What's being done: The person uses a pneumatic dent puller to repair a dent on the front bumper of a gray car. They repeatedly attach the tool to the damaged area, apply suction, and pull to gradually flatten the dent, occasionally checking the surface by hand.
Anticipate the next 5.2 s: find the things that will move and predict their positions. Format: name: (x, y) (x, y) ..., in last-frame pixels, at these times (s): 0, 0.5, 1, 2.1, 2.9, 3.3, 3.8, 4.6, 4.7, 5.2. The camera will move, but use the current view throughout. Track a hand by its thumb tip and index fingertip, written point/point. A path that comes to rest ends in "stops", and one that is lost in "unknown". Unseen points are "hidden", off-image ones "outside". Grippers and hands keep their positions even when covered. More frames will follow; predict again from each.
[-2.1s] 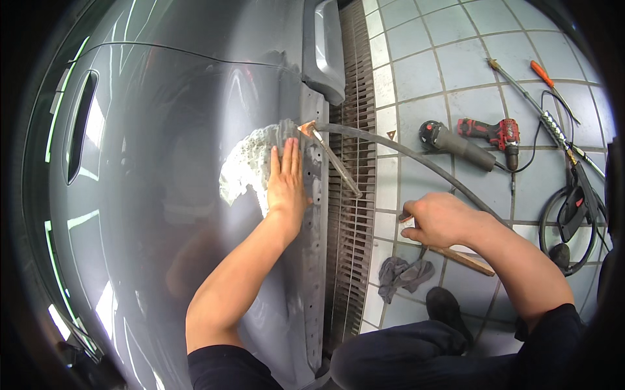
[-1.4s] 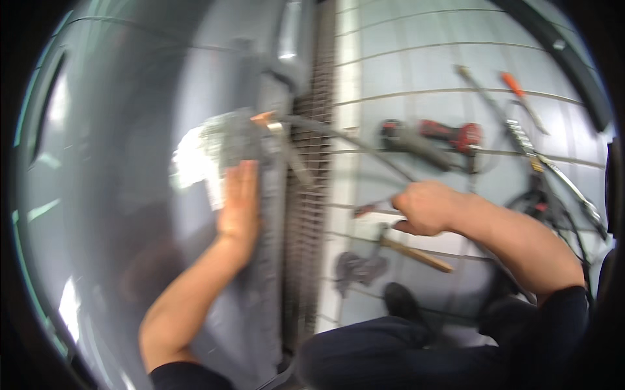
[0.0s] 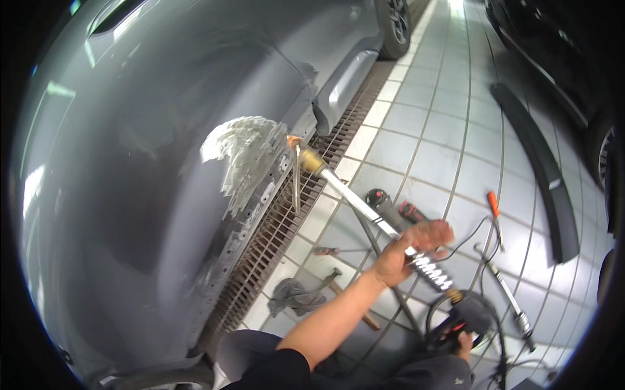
slide-hammer dent puller with black pistol grip: (428, 268) (388, 257) (383, 255) (381, 263) (385, 256) (389, 261) (375, 256) (385, 265) (382, 265) (387, 255)
left hand: (408, 227)/(424, 228) (363, 211)/(363, 236) (350, 206)/(355, 229) (353, 217)/(355, 241) (351, 213)/(358, 234) (353, 214)/(357, 241) (332, 206)/(338, 231) (349, 220)/(352, 245) (347, 220)/(350, 245) (350, 221)/(361, 233)
right hand: (459, 333)/(456, 323) (440, 323)/(439, 311) (441, 323)/(436, 315) (440, 331)/(437, 322) (457, 327)/(452, 315) (458, 332)/(457, 318) (457, 328)/(455, 321) (458, 328)/(459, 321) (457, 328)/(459, 320) (465, 322)/(457, 308)

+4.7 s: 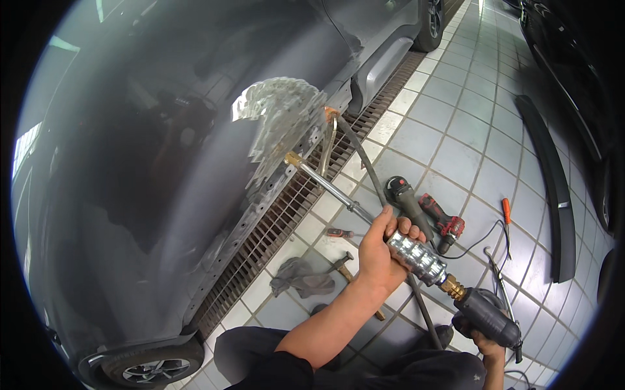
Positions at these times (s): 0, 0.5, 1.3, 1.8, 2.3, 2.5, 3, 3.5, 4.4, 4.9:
slide-hammer dent puller with black pistol grip: (417, 257) (421, 248) (411, 258) (423, 241) (416, 248) (415, 248) (422, 237) (410, 250) (424, 249) (411, 248)
left hand: (387, 207)/(388, 233) (388, 208)/(397, 222) (378, 205)/(382, 230) (393, 207)/(400, 218) (390, 201)/(392, 222) (382, 194)/(386, 215) (394, 200)/(400, 213) (388, 204)/(390, 223) (400, 201)/(403, 223) (388, 201)/(391, 220)
right hand: (470, 328)/(472, 321) (479, 323)/(471, 308) (465, 332)/(466, 328) (483, 317)/(468, 303) (461, 329)/(462, 322) (463, 328)/(464, 318) (474, 323)/(461, 308) (456, 329)/(455, 322) (470, 328)/(468, 315) (463, 327)/(461, 319)

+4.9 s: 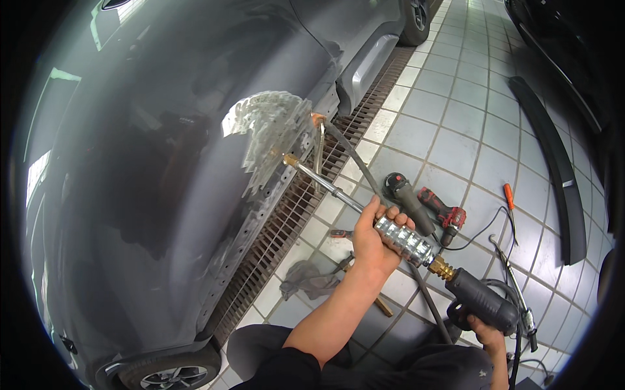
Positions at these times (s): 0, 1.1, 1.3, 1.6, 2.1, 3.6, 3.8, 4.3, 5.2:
slide-hammer dent puller with black pistol grip: (404, 242) (411, 249) (405, 248) (419, 257) (413, 247) (406, 249) (410, 243) (412, 243) (419, 240)
left hand: (375, 197)/(380, 215) (379, 206)/(384, 225) (368, 202)/(374, 221) (385, 217)/(395, 233) (382, 206)/(389, 223) (364, 210)/(375, 221) (378, 213)/(388, 222) (382, 202)/(388, 218) (390, 204)/(398, 213)
right hand: (466, 318)/(465, 311) (467, 324)/(468, 309) (464, 324)/(466, 311) (483, 320)/(486, 301) (478, 319)/(477, 303) (476, 317)/(467, 299) (486, 308)/(471, 297) (474, 320)/(469, 301) (483, 317)/(475, 299)

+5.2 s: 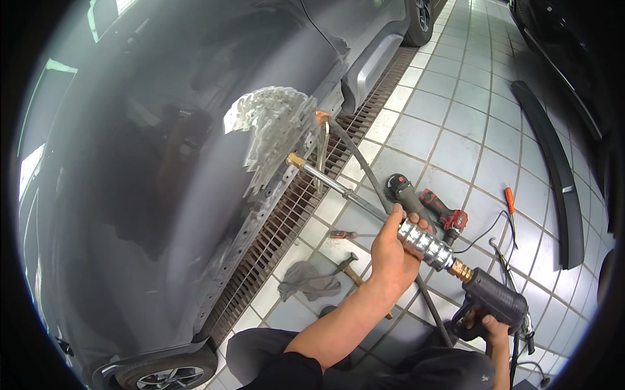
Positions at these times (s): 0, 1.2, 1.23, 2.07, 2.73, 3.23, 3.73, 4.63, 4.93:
right hand: (486, 319)/(477, 302) (477, 322)/(474, 305) (476, 324)/(474, 307) (472, 321)/(470, 305) (473, 327)/(473, 310) (477, 320)/(470, 303) (477, 326)/(473, 308) (486, 314)/(473, 303) (470, 330)/(471, 315)

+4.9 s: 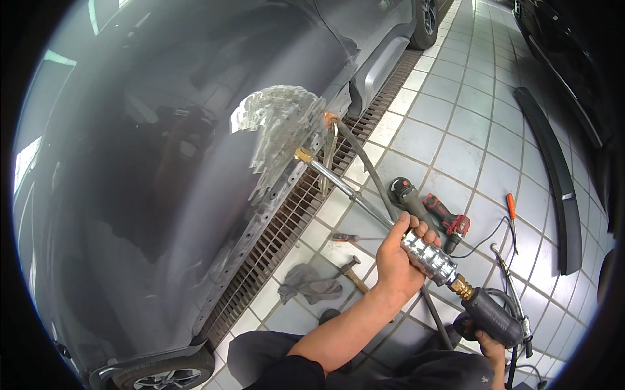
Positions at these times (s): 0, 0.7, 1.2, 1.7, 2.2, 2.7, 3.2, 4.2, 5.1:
slide-hammer dent puller with black pistol grip: (428, 257) (426, 253) (483, 264) (498, 275) stops
left hand: (405, 213)/(411, 227) (400, 216)/(410, 224) (484, 259)/(483, 247) (431, 341)/(439, 320) (375, 379)/(385, 364) (301, 110)/(300, 65) (342, 91)/(346, 52) (295, 153)/(305, 96) (262, 207)/(269, 149)
right hand: (473, 335)/(474, 320) (476, 328)/(472, 314) (501, 320)/(493, 324) (491, 324)/(492, 326) (372, 155)/(382, 125) (277, 242)/(288, 217) (356, 238)/(369, 216) (324, 241)/(334, 222) (311, 245)/(321, 229)

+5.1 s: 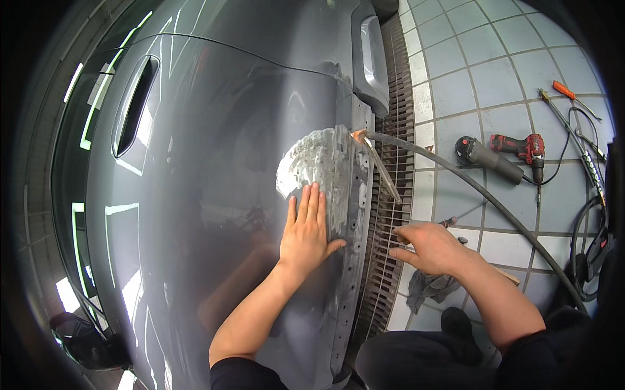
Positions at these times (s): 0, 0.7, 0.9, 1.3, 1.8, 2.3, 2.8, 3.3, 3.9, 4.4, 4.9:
slide-hammer dent puller with black pistol grip: (591, 170) (591, 170) (591, 170) (591, 170) (589, 173) (595, 169) (584, 111) (515, 156) (507, 162) (516, 144) (519, 165)
left hand: (344, 242)/(321, 195) (341, 213)/(315, 167) unknown
right hand: (395, 255)/(401, 235) (412, 240)/(420, 223) (428, 217)/(438, 199) (598, 207)/(604, 193) (596, 248)/(600, 261) unknown

